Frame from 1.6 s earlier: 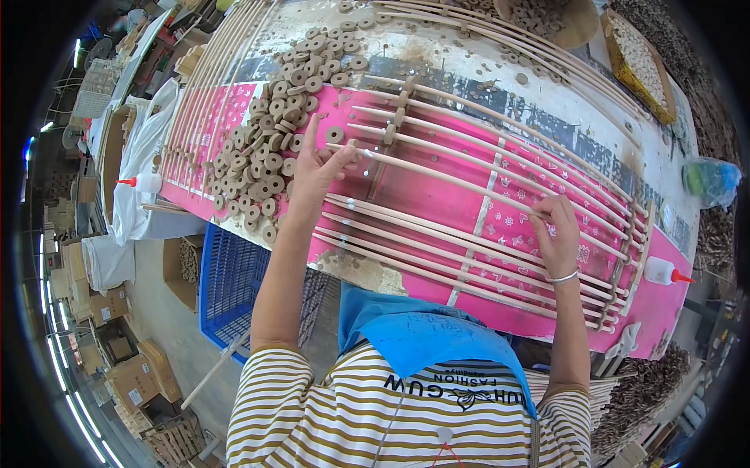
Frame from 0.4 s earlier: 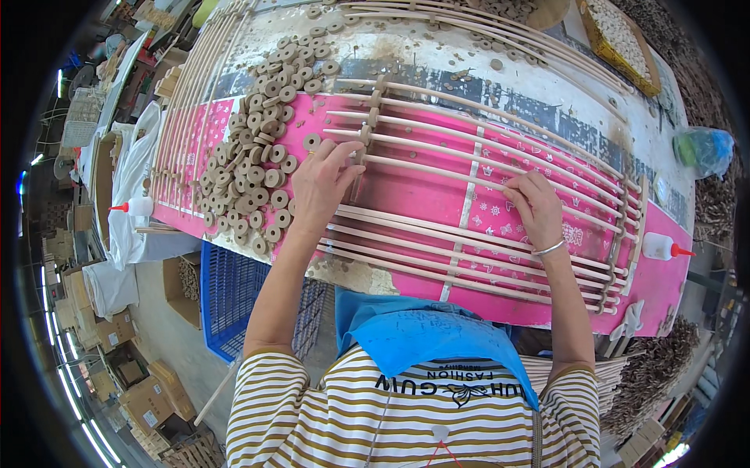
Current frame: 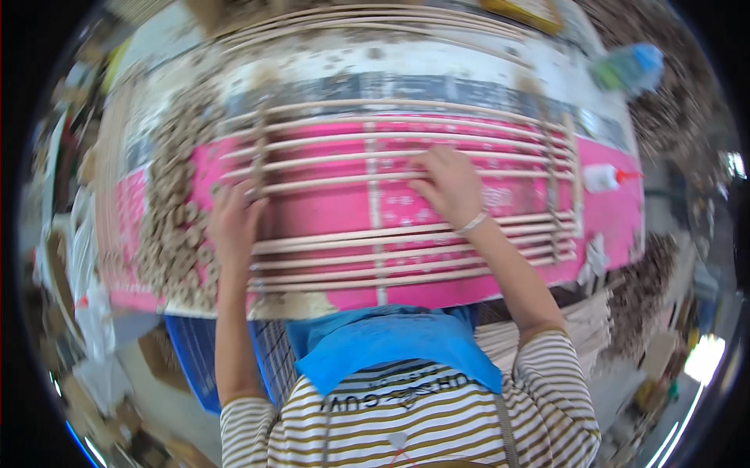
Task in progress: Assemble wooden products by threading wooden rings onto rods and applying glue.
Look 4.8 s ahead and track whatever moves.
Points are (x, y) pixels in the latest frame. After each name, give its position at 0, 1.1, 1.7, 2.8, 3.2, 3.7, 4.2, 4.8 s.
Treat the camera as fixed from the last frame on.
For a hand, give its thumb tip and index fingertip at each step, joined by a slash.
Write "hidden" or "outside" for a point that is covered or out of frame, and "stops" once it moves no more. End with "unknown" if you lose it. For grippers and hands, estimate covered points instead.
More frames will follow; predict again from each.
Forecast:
wooden rod with rings: (393, 118) (393, 118) (393, 118) (393, 118) (393, 118) (386, 120) (88, 162) (117, 165)
wooden rod with rings: (393, 136) (393, 136) (393, 136) (393, 136) (393, 136) (387, 135) (96, 166) (123, 163)
wooden rod with rings: (393, 154) (393, 154) (272, 145) (122, 160) hidden hidden hidden hidden
wooden rod with rings: (393, 177) (394, 172) (275, 172) (129, 159) hidden hidden hidden hidden
brown wooden ring: (257, 191) (265, 187) (193, 227) hidden hidden hidden hidden hidden
left hand: (262, 202)/(252, 182) (362, 182)/(365, 163) (273, 182)/(268, 178) (135, 184)/(128, 182) (304, 144)/(308, 123) (347, 146)/(346, 138) (101, 197)/(101, 192) (127, 188)/(123, 190)
right hand: (413, 181)/(418, 169) (436, 242)/(435, 234) (430, 239)/(427, 236) (390, 239)/(385, 234) (384, 263)/(378, 259) (410, 261)/(404, 258) (385, 263)/(379, 260) (373, 259)/(369, 255)

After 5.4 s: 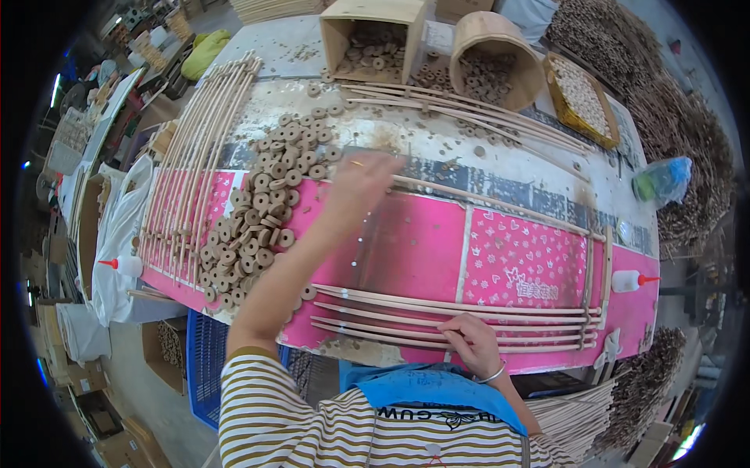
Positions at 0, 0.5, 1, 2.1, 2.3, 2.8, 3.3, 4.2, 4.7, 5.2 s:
wooden rod with rings: (490, 201) (409, 169) (187, 147) hidden hidden hidden hidden hidden hidden hidden
wooden rod with rings: (455, 307) (455, 307) (455, 307) (455, 307) (446, 302) (455, 282) (450, 279) (470, 266) (467, 260) (467, 250)
brown wooden ring: (320, 230) (320, 230) (320, 230) (320, 230) (321, 223) (297, 251) (323, 253) (357, 250) (366, 249) (369, 240)
left hand: (378, 183)/(394, 163) (387, 187)/(404, 169) (174, 179)/(175, 170) (314, 237)/(313, 211) (326, 230)/(329, 211) (285, 241)/(291, 227) (330, 251)/(296, 221) (345, 245)/(324, 215) (357, 255)/(363, 233) (304, 242)/(301, 217)
right hand: (447, 334)/(444, 329) (460, 329)/(457, 326) (442, 329)/(440, 325) (492, 306)/(491, 299) (489, 303)/(489, 298) (492, 290)/(491, 285) (488, 287)/(489, 283) (482, 269)/(486, 266) (488, 267)/(491, 262) (502, 279)/(506, 266)

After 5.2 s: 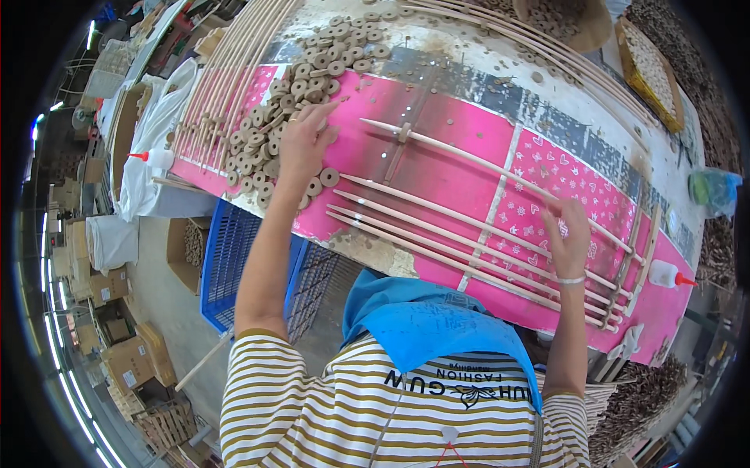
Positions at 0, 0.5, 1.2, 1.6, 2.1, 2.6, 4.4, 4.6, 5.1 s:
wooden rod with rings: (483, 226) (484, 224) (491, 213) (487, 210) (499, 203) (501, 194) (507, 182) stops
wooden rod with rings: (477, 246) (477, 246) (477, 246) (477, 246) (477, 246) (477, 246) (483, 221) stops
brown wooden ring: (329, 178) (329, 177) (329, 151) (353, 154) (377, 153) (390, 149) (399, 141) stops
left hand: (337, 130)/(337, 105) (333, 182)/(329, 162) (329, 157)/(333, 148) (345, 151)/(346, 136) (373, 154)/(344, 118) (382, 151)/(366, 117) (328, 165)/(324, 148) (327, 159)/(332, 148) (330, 154)/(339, 147)
right hand: (541, 214)/(548, 201) (517, 244)/(522, 238) (525, 237)/(528, 232) (527, 237)/(528, 230) (520, 220)/(527, 208) (525, 207)/(530, 205) (518, 246)/(520, 242) stops

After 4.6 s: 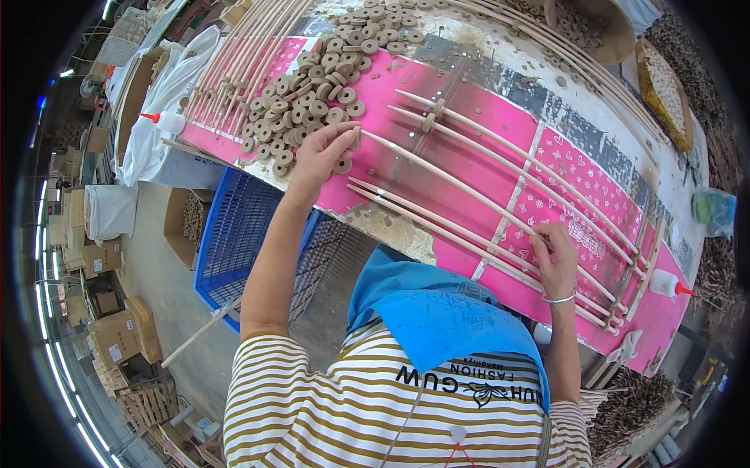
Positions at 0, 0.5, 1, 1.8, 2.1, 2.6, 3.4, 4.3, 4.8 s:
wooden rod with rings: (502, 211) (502, 212) (508, 198) (519, 194) stops
wooden rod with rings: (485, 245) (485, 245) (485, 245) (485, 245) (485, 245) (485, 245) (484, 242) (494, 224) (497, 214)
brown wooden ring: (356, 137) (362, 135) (398, 139) (420, 134) stops
brown wooden ring: (342, 164) (342, 164) hidden hidden hidden hidden (343, 163) (356, 145) (391, 151)
left hand: (352, 133)/(357, 123) (356, 127)/(365, 122) (393, 135)/(369, 102) (395, 137)/(396, 108) (410, 152)/(421, 128) (407, 151)/(417, 128) (340, 176)/(346, 152) (351, 147)/(358, 140) (391, 156)/(353, 114)
right hand: (534, 237)/(536, 233) (539, 239)/(542, 234) (539, 221)/(545, 218) (536, 208)/(544, 204) (539, 210)/(543, 206) (543, 208)/(546, 203) (518, 262)/(523, 254) (530, 252)/(534, 247) (529, 239)/(533, 234)

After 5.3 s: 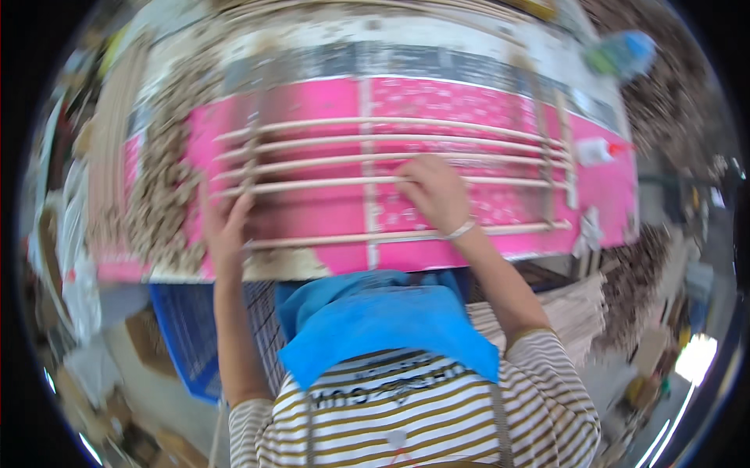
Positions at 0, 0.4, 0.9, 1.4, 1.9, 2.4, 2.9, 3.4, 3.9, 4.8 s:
wooden rod with rings: (387, 236) (387, 236) (387, 236) (387, 236) (383, 229) (367, 219) (370, 216) (380, 204) (382, 95) (372, 102)
brown wooden ring: hidden hidden hidden hidden (201, 247) (202, 233) (217, 229) (225, 215) (225, 106) (252, 109)
left hand: (248, 197)/(217, 173) (247, 206)/(239, 177) (261, 206)/(250, 185) (223, 214)/(209, 196) (210, 249)/(194, 229) (204, 241)/(197, 225) (210, 233)/(213, 215) (222, 215)/(186, 188) (212, 122)/(194, 97) (250, 116)/(253, 98)
right hand: (400, 184)/(405, 176) (396, 182)/(402, 174) (404, 177)/(407, 172) (425, 199)/(425, 181) (417, 237)/(418, 223) (420, 222)/(419, 215) (421, 221)/(419, 212) (409, 210)/(409, 200) (401, 97)/(405, 94) (407, 105)/(408, 101)

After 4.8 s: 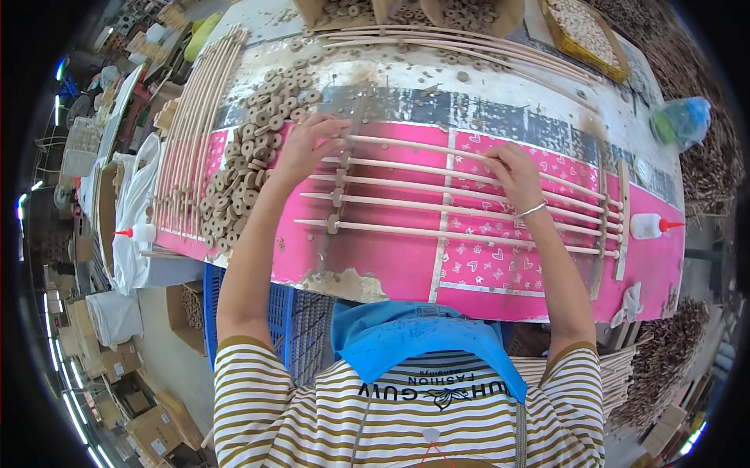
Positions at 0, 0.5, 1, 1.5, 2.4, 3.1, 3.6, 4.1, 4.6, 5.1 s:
wooden rod with rings: (457, 174) (457, 174) (457, 174) (461, 172) (171, 125) (199, 113) hidden hidden hidden hidden
wooden rod with rings: (455, 191) (455, 191) (455, 191) (455, 191) (455, 191) (455, 191) (475, 127) (484, 186) (482, 191) (388, 148)
wooden rod with rings: (452, 209) (452, 209) (452, 209) (452, 209) (452, 209) (452, 209) (452, 209) (452, 209) (483, 210) (387, 169)
wooden rod with rings: (455, 152) (454, 156) (459, 157) (463, 158) (161, 124) (191, 111) hidden hidden hidden hidden
brown wooden ring: (341, 178) (341, 178) (341, 178) (341, 178) (341, 178) (341, 178) (357, 105) (347, 172) (343, 176) (253, 185)
brown wooden ring: (337, 197) (337, 197) (337, 197) (337, 197) (337, 197) (337, 197) (337, 197) (338, 196) (338, 195) (252, 205)
left hand: (341, 144)/(346, 127) (348, 145)/(352, 131) (405, 169)/(418, 147) (424, 175)/(430, 165) (173, 155)/(170, 155) (185, 146)/(181, 143) (434, 132)/(455, 104) (423, 197)/(441, 156) (415, 208)/(432, 194) (349, 186)/(356, 172)
right hand: (486, 162)/(488, 158) (483, 162)/(488, 159) (511, 196)/(510, 182) (526, 254)/(524, 243) (478, 259)/(474, 251) (477, 260)/(473, 252) (521, 286)/(522, 280) (508, 282)/(513, 277) (508, 282)/(512, 276) (520, 279)/(520, 273)

